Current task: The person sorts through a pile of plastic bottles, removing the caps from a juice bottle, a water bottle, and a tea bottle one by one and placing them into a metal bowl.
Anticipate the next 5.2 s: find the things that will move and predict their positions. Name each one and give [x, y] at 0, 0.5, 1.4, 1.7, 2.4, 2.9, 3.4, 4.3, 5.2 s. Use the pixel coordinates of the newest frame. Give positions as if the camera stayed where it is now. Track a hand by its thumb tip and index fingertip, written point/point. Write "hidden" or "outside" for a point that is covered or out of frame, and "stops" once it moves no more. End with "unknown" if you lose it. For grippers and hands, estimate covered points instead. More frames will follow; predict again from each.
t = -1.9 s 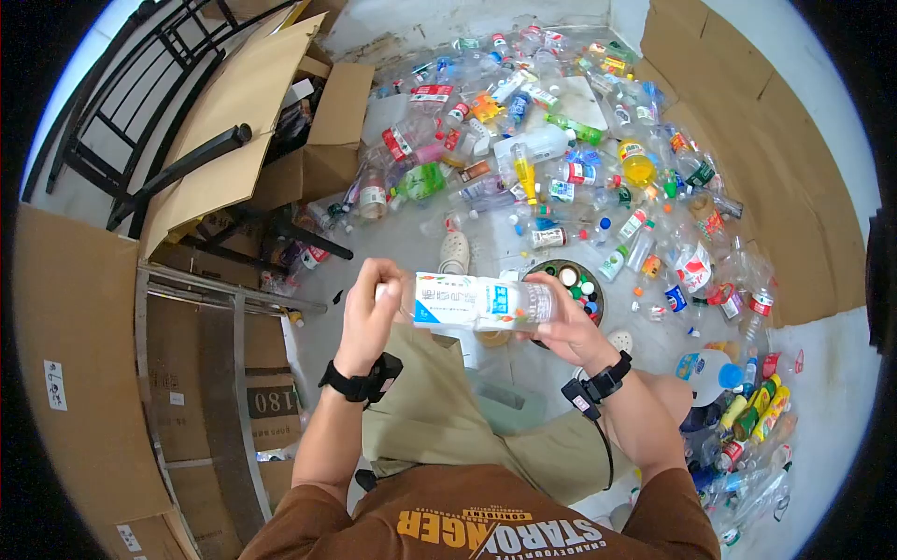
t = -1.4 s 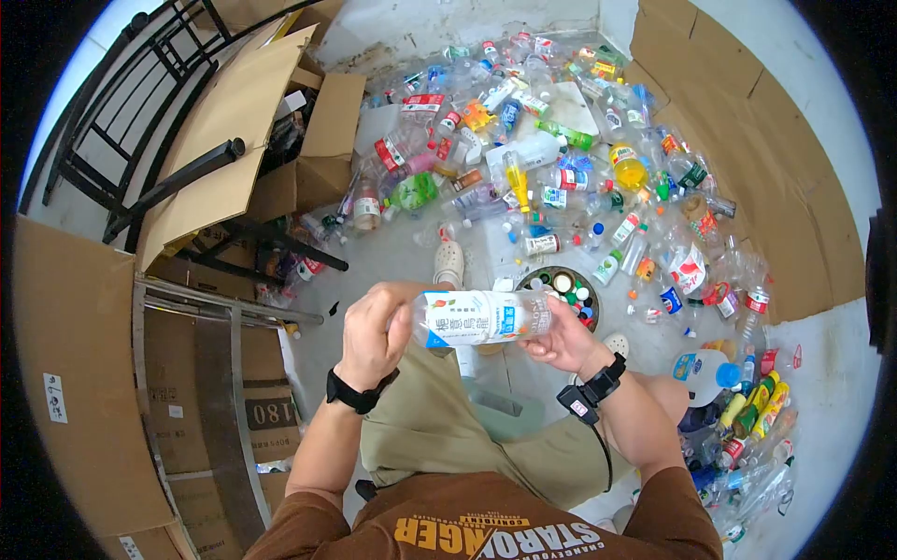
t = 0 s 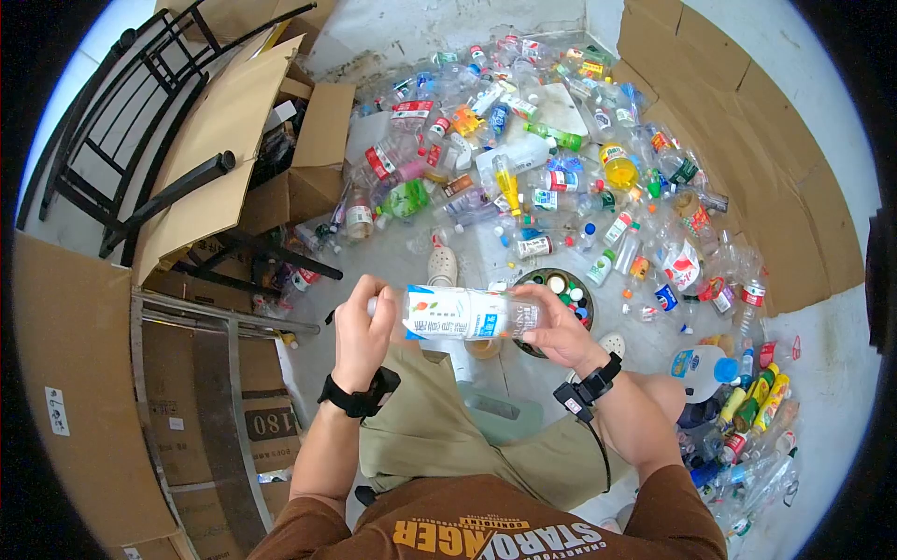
clear tea bottle with white and blue label: [465, 314] [458, 314] [465, 319] [460, 315] [480, 333] [486, 433] [463, 453] [475, 450] [467, 419]
white bottle cap: [374, 307] [363, 309] [374, 314] [372, 313] [384, 324] hidden hidden hidden [395, 386]
left hand: [387, 296]/[386, 296] [374, 296]/[379, 299] [387, 299]/[389, 306] [385, 295]/[385, 299] [396, 313]/[399, 318] [404, 383]/[413, 396] [393, 414]/[399, 417] [402, 422]/[407, 413] [410, 386]/[410, 381]
right hand: [531, 325]/[512, 292] [536, 335]/[515, 282] [538, 313]/[511, 307] [540, 303]/[509, 299] [539, 345]/[537, 302] [537, 460]/[560, 414] [531, 463]/[515, 456] [554, 442]/[533, 441] [527, 464]/[542, 409]

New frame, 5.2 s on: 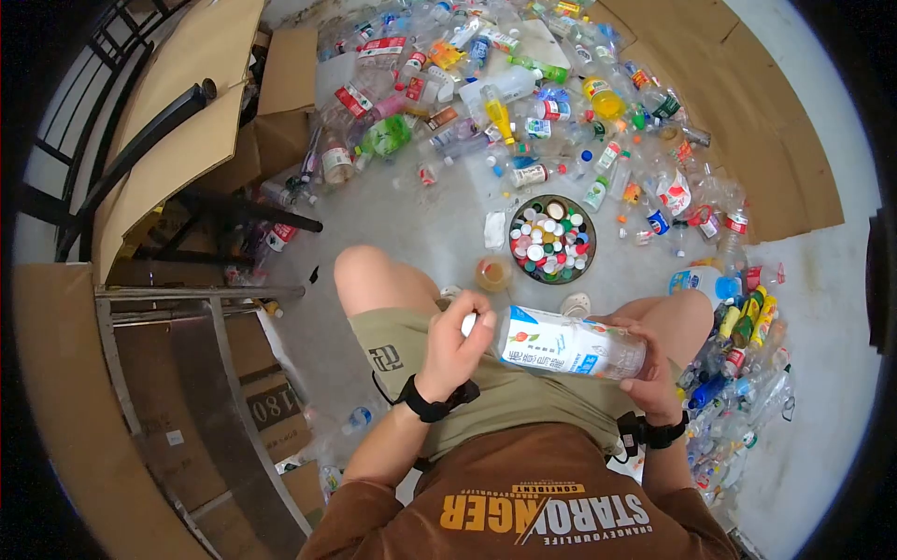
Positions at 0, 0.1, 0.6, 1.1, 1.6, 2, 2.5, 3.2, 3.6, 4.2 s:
clear tea bottle with white and blue label: [563, 344] [565, 344] [568, 332] [558, 336] [552, 333] [557, 333] [552, 329] [551, 340] [554, 333] [552, 345]
left hand: [490, 320]/[487, 315] [492, 322]/[489, 316] [491, 309]/[489, 305] [481, 314]/[478, 309] [474, 310]/[472, 307] [474, 309]/[474, 306] [472, 310]/[470, 310] [480, 309]/[479, 312] [481, 307]/[479, 310] [487, 315]/[483, 316]
right hand: [637, 376]/[627, 321] [642, 363]/[626, 316] [630, 364]/[633, 307] [632, 358]/[624, 304] [631, 358]/[618, 305] [623, 368]/[623, 310] [628, 340]/[611, 303] [616, 355]/[596, 332] [619, 352]/[609, 315] [618, 339]/[590, 351]

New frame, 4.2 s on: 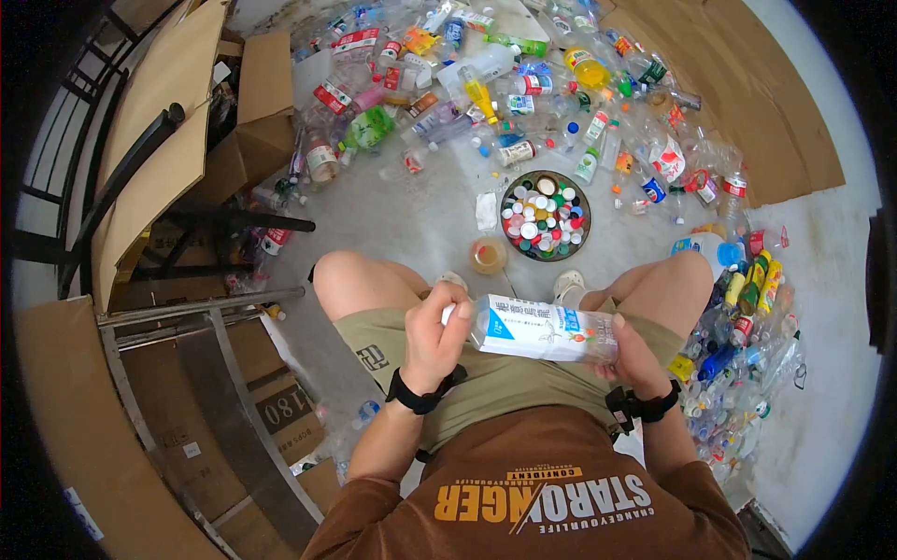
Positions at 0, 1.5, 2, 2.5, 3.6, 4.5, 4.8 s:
clear tea bottle with white and blue label: [540, 329] [542, 317] [538, 316] [535, 319] [545, 323] [549, 315] [598, 298]
white bottle cap: [450, 314] [454, 302] [444, 302] [440, 305] [455, 308] [453, 287] hidden
left hand: [466, 304]/[463, 305] [460, 306]/[456, 298] [453, 307]/[451, 289] [447, 312]/[446, 289] [460, 316]/[464, 292] [451, 280]/[464, 276] [483, 248]/[494, 247]
right hand: [611, 318]/[584, 331] [604, 339]/[603, 291] [621, 347]/[604, 294] [616, 352]/[601, 298] [634, 329]/[597, 303] [606, 357]/[610, 300] [649, 352]/[637, 299]

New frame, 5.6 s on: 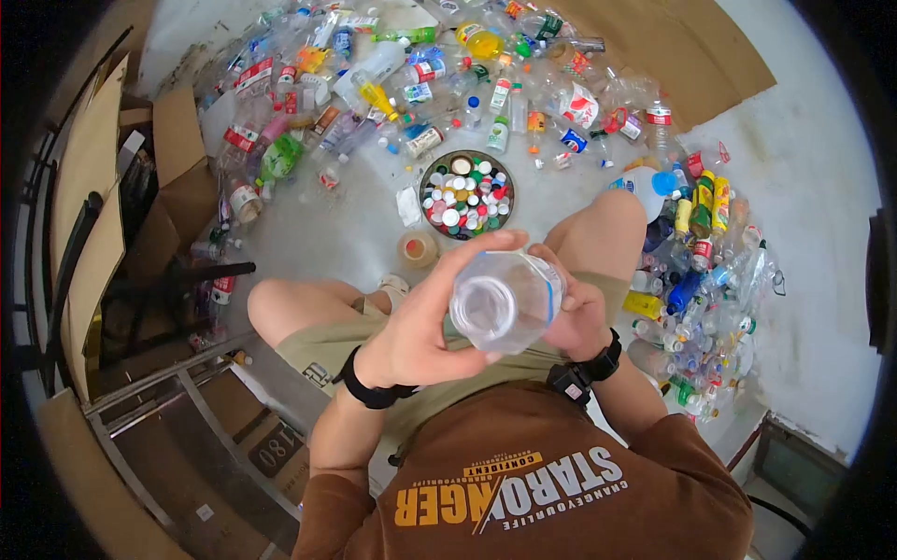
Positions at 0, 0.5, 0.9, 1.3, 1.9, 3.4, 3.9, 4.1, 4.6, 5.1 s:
clear tea bottle with white and blue label: [510, 297] [501, 302] [490, 308] [462, 209] [453, 248] [406, 251] stops
left hand: [495, 358]/[496, 237] [499, 359]/[491, 259] [492, 368]/[483, 267] [339, 313]/[296, 264] [310, 368]/[288, 333] [313, 384]/[306, 359] [324, 382]/[317, 359] [333, 383]/[329, 359] [349, 380]/[346, 357] [360, 377]/[357, 354]
right hand: [574, 304]/[529, 249] [543, 272]/[482, 226] [545, 274]/[488, 224] [521, 229]/[515, 200] [477, 250]/[487, 230] [430, 263]/[403, 232] [429, 265]/[409, 234] stops

